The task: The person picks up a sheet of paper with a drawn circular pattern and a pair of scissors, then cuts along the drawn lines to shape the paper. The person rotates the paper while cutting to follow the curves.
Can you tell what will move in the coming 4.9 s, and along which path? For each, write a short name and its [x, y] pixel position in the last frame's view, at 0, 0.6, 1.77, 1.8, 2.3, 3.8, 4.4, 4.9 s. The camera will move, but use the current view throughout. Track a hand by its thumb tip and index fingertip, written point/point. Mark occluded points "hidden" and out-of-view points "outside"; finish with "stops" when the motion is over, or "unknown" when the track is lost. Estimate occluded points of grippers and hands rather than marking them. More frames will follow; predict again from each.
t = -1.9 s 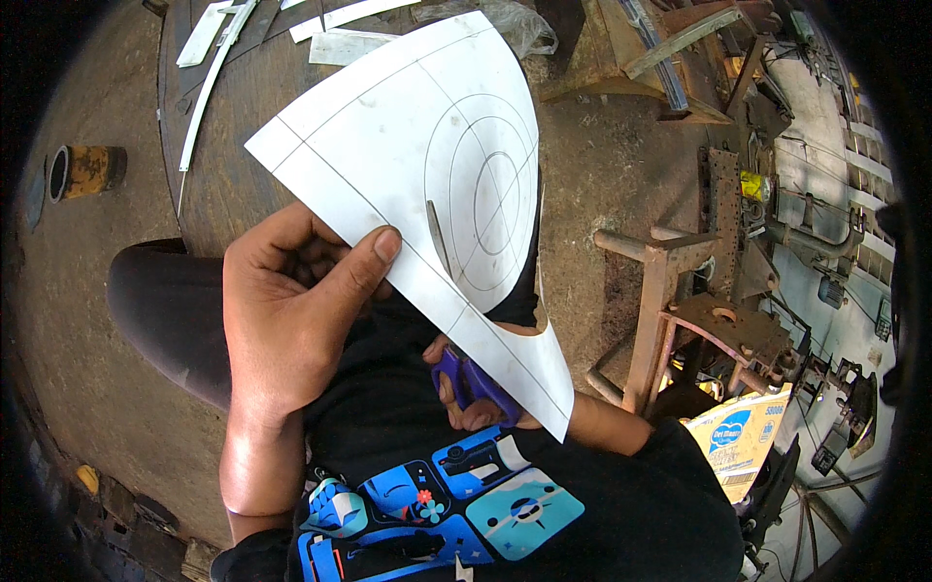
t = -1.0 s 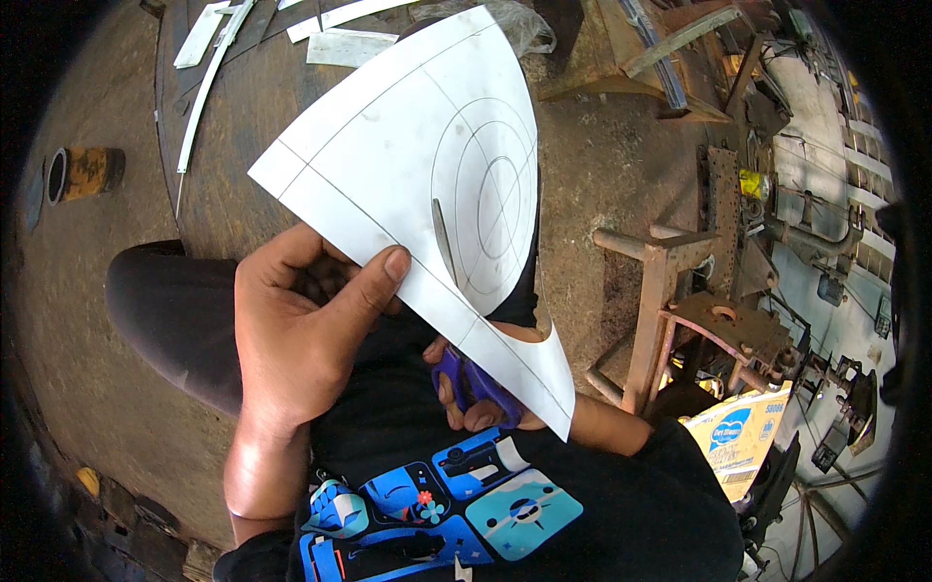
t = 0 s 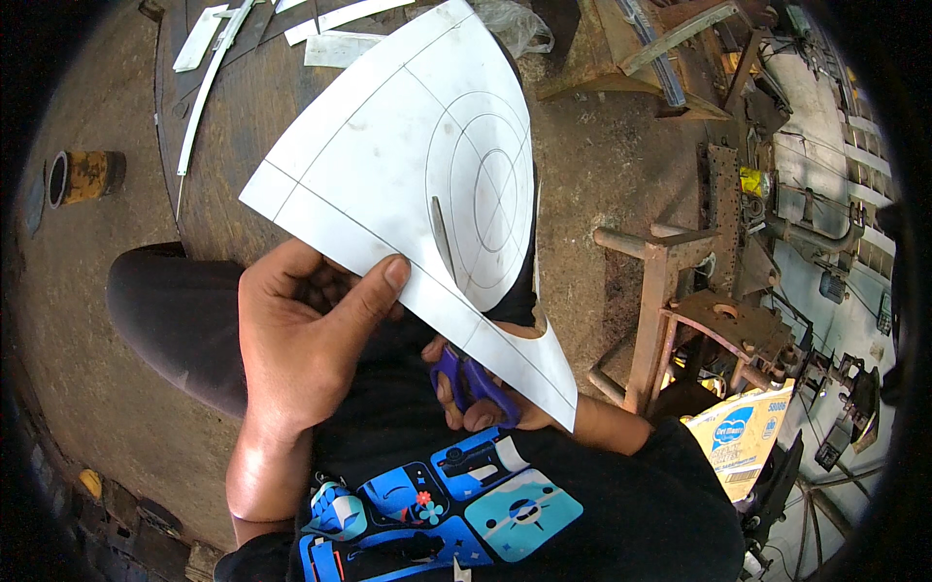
left hand: [397, 262]/[389, 247] [400, 268]/[389, 255] [404, 276]/[394, 266] [405, 276]/[395, 266] [409, 280]/[400, 272] [343, 201]/[333, 200] [343, 202]/[331, 207] [348, 211]/[337, 218]
right hand: [465, 391]/[427, 353] [463, 402]/[427, 350] [455, 398]/[426, 357] [455, 398]/[425, 357] [458, 417]/[427, 354] [457, 422]/[425, 353] [458, 420]/[423, 353] [455, 388]/[421, 356]

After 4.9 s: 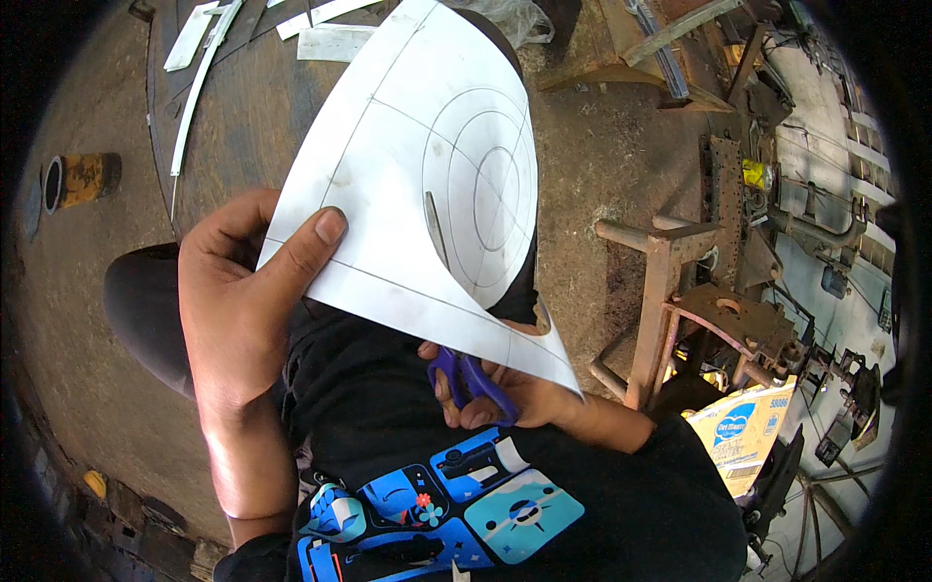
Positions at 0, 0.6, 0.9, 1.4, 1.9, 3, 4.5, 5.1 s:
left hand: [338, 216]/[327, 221] [342, 231]/[332, 239] [343, 237]/[335, 239] [344, 235]/[332, 239] [346, 245]/[337, 247] [351, 261]/[342, 262] [362, 277]/[354, 273] [361, 283]/[353, 278]
right hand: [454, 391]/[419, 357] [461, 428]/[422, 352] [462, 411]/[419, 352] [461, 422]/[419, 353] [454, 426]/[422, 354] [461, 404]/[418, 356] [455, 426]/[442, 372] [465, 424]/[433, 354]

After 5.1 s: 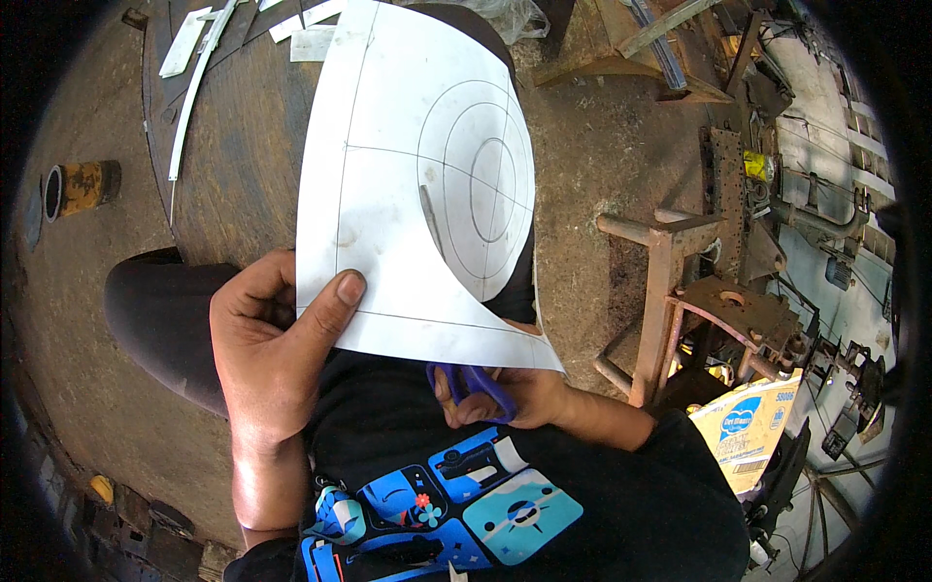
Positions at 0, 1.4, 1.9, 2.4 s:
white paper sheet with drawn circles: [414, 195] [401, 220] [397, 219] [401, 228]
purple-handled scissors: [462, 375] [479, 397] [483, 398] [491, 399]
left hand: [351, 281]/[344, 276] [351, 253]/[345, 236] [353, 254]/[343, 238] [359, 257]/[349, 241]
right hand: [462, 423]/[430, 352] [447, 428]/[421, 334] stops

